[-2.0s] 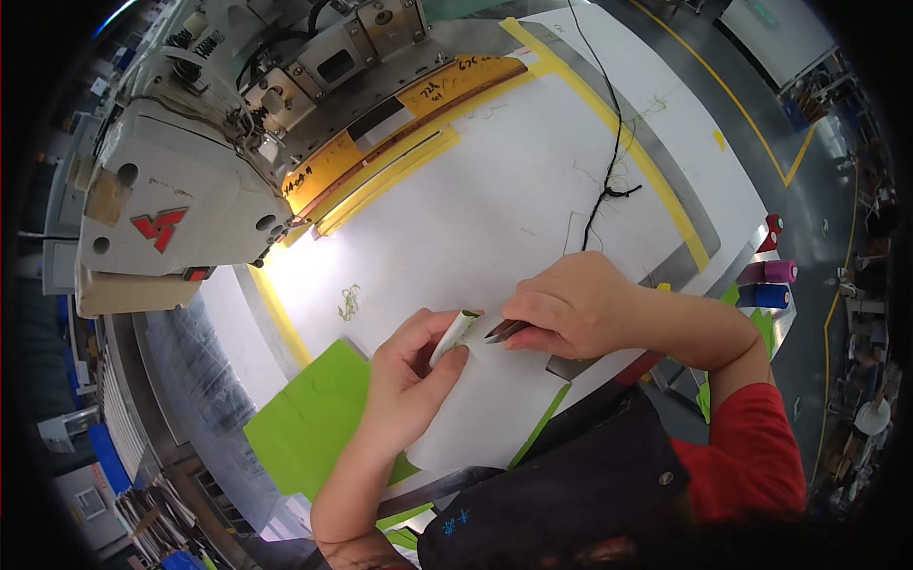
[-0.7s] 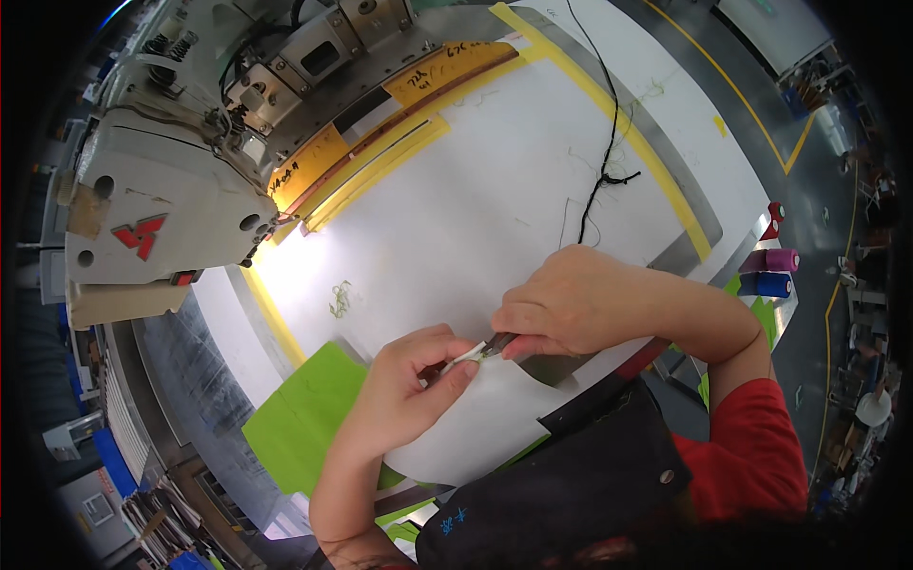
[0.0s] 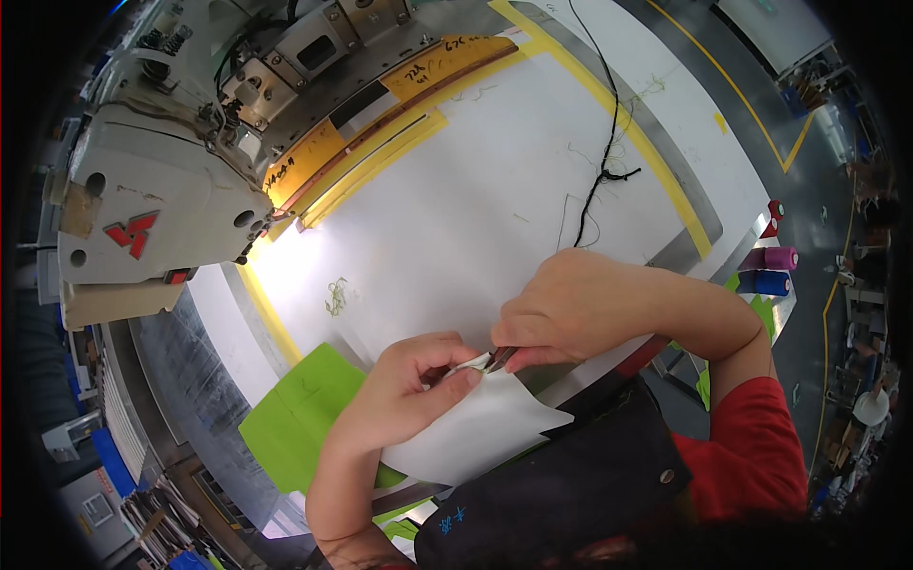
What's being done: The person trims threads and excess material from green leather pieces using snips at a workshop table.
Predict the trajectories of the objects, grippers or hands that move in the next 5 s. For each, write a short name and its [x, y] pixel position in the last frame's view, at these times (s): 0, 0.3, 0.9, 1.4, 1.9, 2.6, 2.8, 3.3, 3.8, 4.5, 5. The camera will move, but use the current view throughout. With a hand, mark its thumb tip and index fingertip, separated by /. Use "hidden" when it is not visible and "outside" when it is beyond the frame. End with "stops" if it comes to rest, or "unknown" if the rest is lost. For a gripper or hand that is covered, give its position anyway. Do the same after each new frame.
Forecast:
metal thread snips: [501, 356] [499, 359] [497, 354] [497, 357] [493, 341] [511, 314] [545, 295] [561, 389] [686, 192] [603, 395] [533, 313]
green leather piece with white back: [471, 425] [471, 425] [470, 425] [469, 428] [462, 422] [498, 385] [545, 383] [570, 430] [557, 282] [547, 321] [522, 334]
green leather piece with white back: hidden hidden hidden hidden hidden hidden [488, 429] [457, 454] [323, 428] [427, 367] [415, 374]
left hand: [475, 374]/[481, 373] [475, 376]/[481, 376] [469, 375]/[480, 369] [471, 377]/[481, 365] [464, 366]/[474, 356] [447, 340]/[475, 282] [442, 353]/[436, 327] [466, 438]/[423, 439] [220, 450]/[247, 447] [494, 376]/[449, 371] [457, 360]/[446, 365]
right hand: [517, 365]/[514, 337] [515, 368]/[514, 339] [509, 367]/[511, 338] [510, 367]/[515, 344] [505, 356]/[509, 332] [523, 320]/[506, 314] [521, 321]/[518, 294] [531, 434]/[570, 382] [623, 197]/[615, 197] [592, 447]/[555, 389] [520, 332]/[510, 297]

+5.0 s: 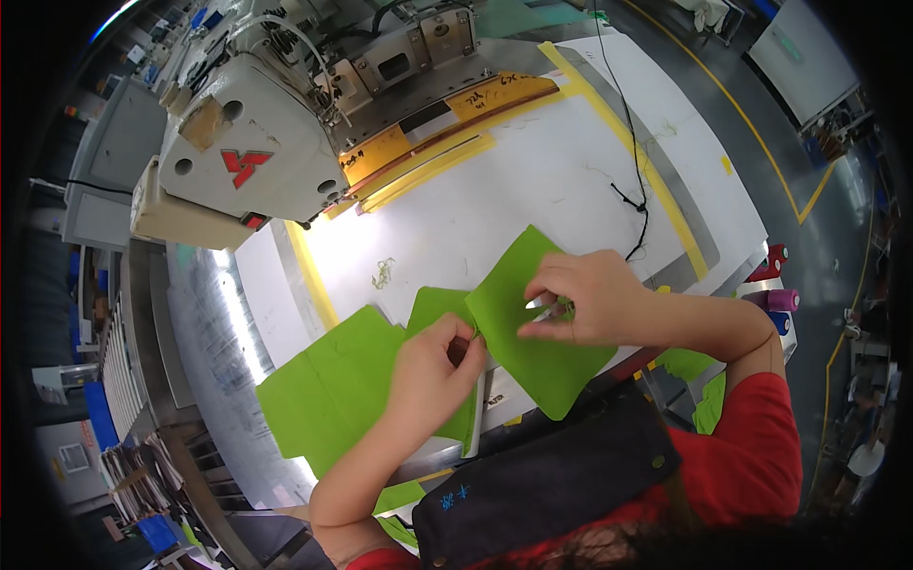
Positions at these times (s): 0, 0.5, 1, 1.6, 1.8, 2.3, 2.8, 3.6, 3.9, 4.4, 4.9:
metal thread snips: [551, 308] [582, 249] [517, 320] [528, 296] [542, 266] [517, 315] [555, 229] [517, 310] [531, 300] [553, 255] [510, 316]
green leather piece with white back: [539, 325] [570, 263] [523, 215] stops
green leather piece with white back: [442, 349] [442, 376] [458, 298] [511, 363] [502, 355] [511, 361] [482, 342] [477, 340] stops
left hand: [481, 341]/[471, 345] [437, 352]/[426, 363] [481, 318]/[476, 314] [484, 313]/[467, 311] [476, 311]/[460, 316] [483, 314]/[463, 322] [433, 290]/[416, 300] [443, 299]/[428, 299] [433, 294]/[417, 298] [426, 299]/[411, 299] [446, 304]/[427, 313]
right hand: [538, 324]/[533, 291] [560, 261]/[571, 249] [489, 354]/[488, 299] [514, 306]/[516, 289] [524, 274]/[529, 256] [513, 303]/[518, 287] [537, 249]/[530, 262] [514, 305]/[514, 288] [513, 305]/[513, 284] [520, 275]/[524, 252] [511, 311]/[512, 294]

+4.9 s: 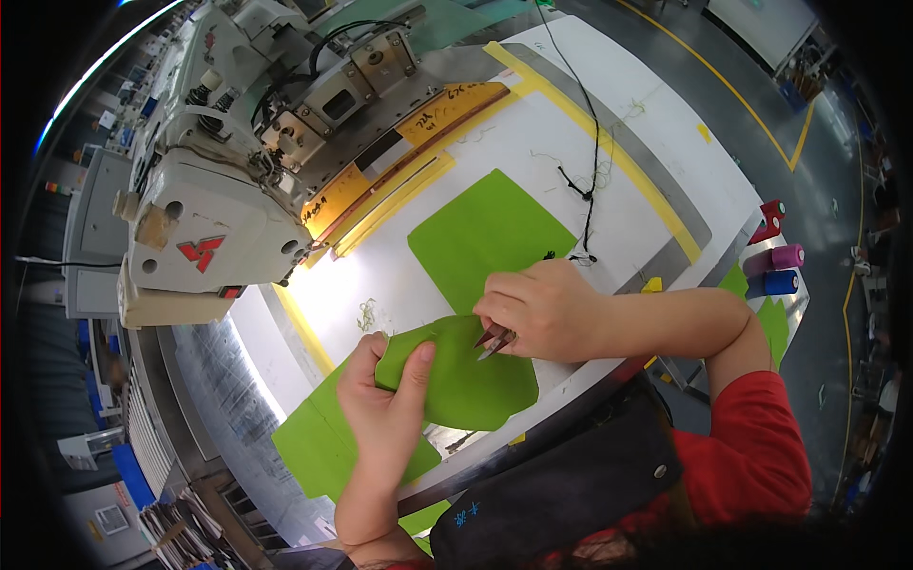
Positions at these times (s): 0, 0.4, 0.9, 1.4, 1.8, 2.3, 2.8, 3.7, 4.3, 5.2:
metal thread snips: [496, 341] [571, 163] [665, 73] [513, 297] [512, 277] [495, 318] [504, 291] [501, 255] [486, 162] [589, 179]
green leather piece with white back: [459, 373] [445, 347] [382, 366] [424, 372] [393, 369] [407, 381] [403, 381] [402, 380] [366, 395] [457, 352]
stack of sewn green and white leather panels: hidden hidden hidden hidden hidden hidden hidden [737, 284] [737, 284] [700, 297]
left hand: [427, 343]/[410, 353] [388, 338]/[376, 345] [272, 354]/[270, 348] [333, 344]/[325, 333] [302, 347]/[298, 333] [328, 344]/[323, 336] [332, 349]/[326, 343] [319, 361]/[311, 355] [222, 413]/[234, 398] [408, 327]/[392, 283]
right hand: [498, 334]/[493, 319] [531, 190]/[532, 193] [638, 53]/[623, 57] [481, 295]/[486, 277] [482, 308]/[484, 292] [495, 322]/[484, 301] [492, 311]/[479, 296] [490, 270]/[487, 262] [498, 181]/[499, 168] [674, 340]/[678, 316]

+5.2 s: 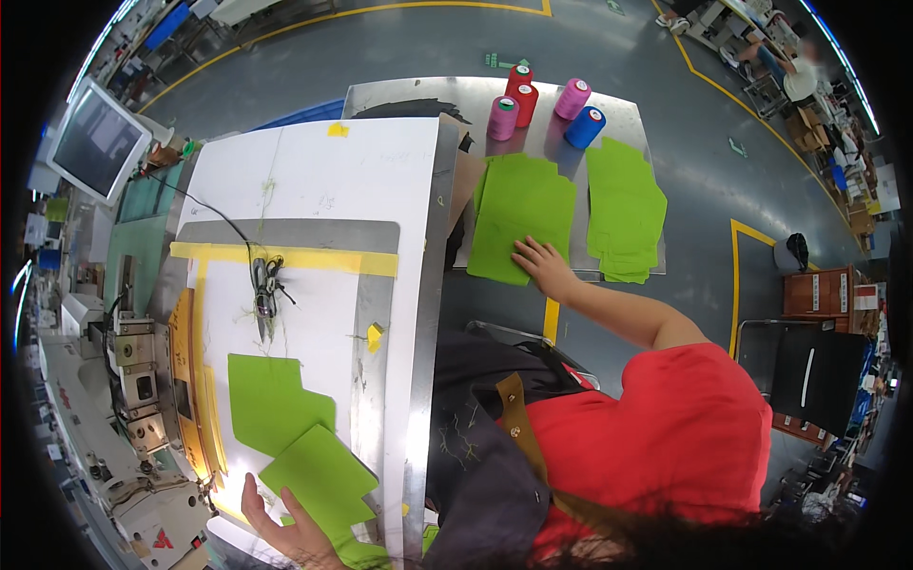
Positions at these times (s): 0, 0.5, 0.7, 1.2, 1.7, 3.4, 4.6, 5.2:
green leather piece with white back: [321, 482] [334, 511] stops
stack of sewn green and white leather panels: [521, 218] [558, 79] [538, 36] [285, 306] [268, 357] [300, 320] [270, 375] [271, 386]
left hand: [287, 488]/[255, 470] [308, 473]/[282, 453] [317, 466]/[289, 442] [301, 387]/[206, 322] [298, 416]/[274, 383] [257, 403]/[268, 399] [254, 451]/[241, 437] [248, 456]/[252, 444]
right hand: [534, 271]/[517, 252] [588, 73]/[582, 77] [605, 21]/outside [351, 112]/[298, 68] [228, 221]/[226, 193] [294, 233]/[281, 212] [237, 310]/[244, 277] [238, 321]/[238, 297]

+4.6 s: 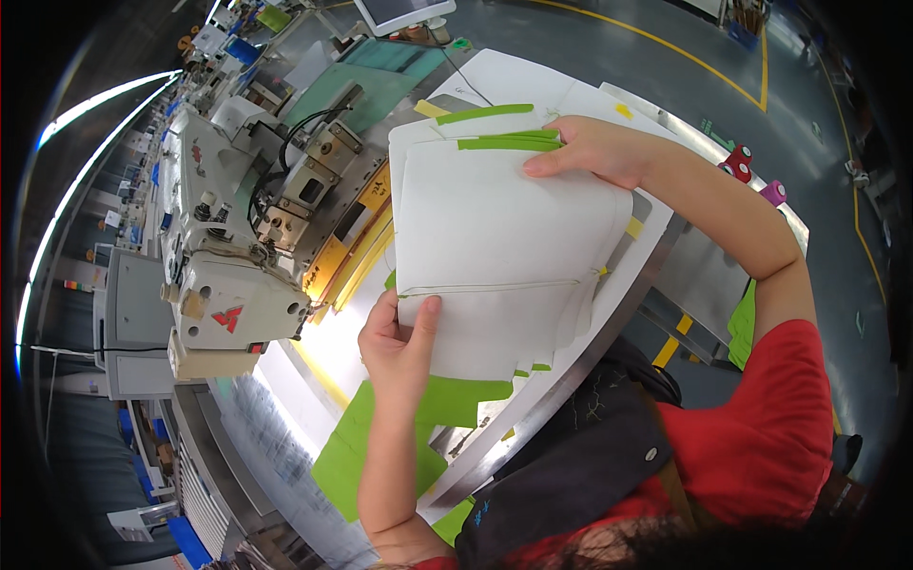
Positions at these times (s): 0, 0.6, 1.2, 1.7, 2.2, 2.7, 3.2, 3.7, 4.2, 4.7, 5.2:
stack of sewn green and white leather panels: [506, 242] [507, 249] [506, 248] [508, 246] [505, 257] [507, 258] [538, 271] [513, 273] [515, 275] [753, 150] [716, 253]
sewn green and white leather panel: hidden hidden hidden hidden hidden hidden [437, 281] [395, 403] [398, 418] [384, 445] [403, 387]
left hand: [434, 296]/[421, 278] [425, 296]/[426, 291] [409, 297]/[418, 280] [420, 297]/[416, 272] [396, 293]/[397, 280] [395, 268]/[403, 265] [373, 287]/[376, 284] [321, 409]/[322, 401] [317, 429]/[320, 421] [320, 387]/[322, 379] [297, 398]/[306, 391]
right hand: [527, 173]/[517, 160] [534, 179]/[516, 168] [535, 180]/[518, 169] [535, 176]/[519, 166] [525, 176]/[517, 181] [507, 162]/[510, 166] [509, 186]/[512, 177] [532, 197]/[531, 181] [532, 200]/[529, 169] [807, 117]/[798, 97] [711, 291]/[705, 278]

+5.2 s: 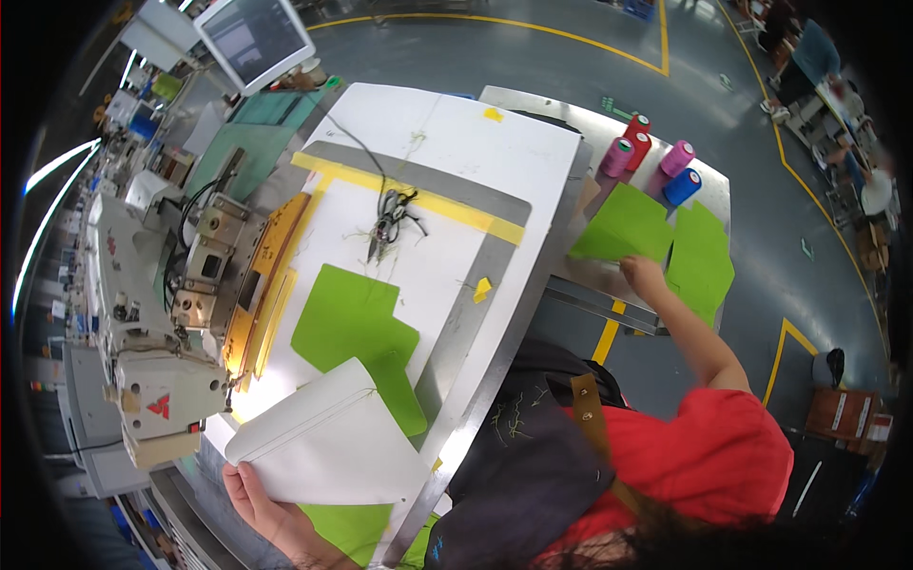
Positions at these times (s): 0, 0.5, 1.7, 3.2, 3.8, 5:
metal thread snips: [381, 237] [381, 237] [330, 404] [336, 400] [341, 406] [315, 428]
sewn green and white leather panel: [328, 442] [375, 450] [337, 385] [338, 385] [338, 387] [311, 418]
left hand: [238, 472]/[244, 463] [270, 465]/[271, 448] [333, 423]/[335, 415] [341, 416]/[341, 411] [343, 419]/[344, 411] [347, 416]/[325, 397]
right hand: [628, 266]/[619, 255] [434, 229]/[420, 224] [349, 413]/[336, 388] [352, 410]/[345, 389] [358, 411]/[348, 391] [357, 426]/[298, 413]

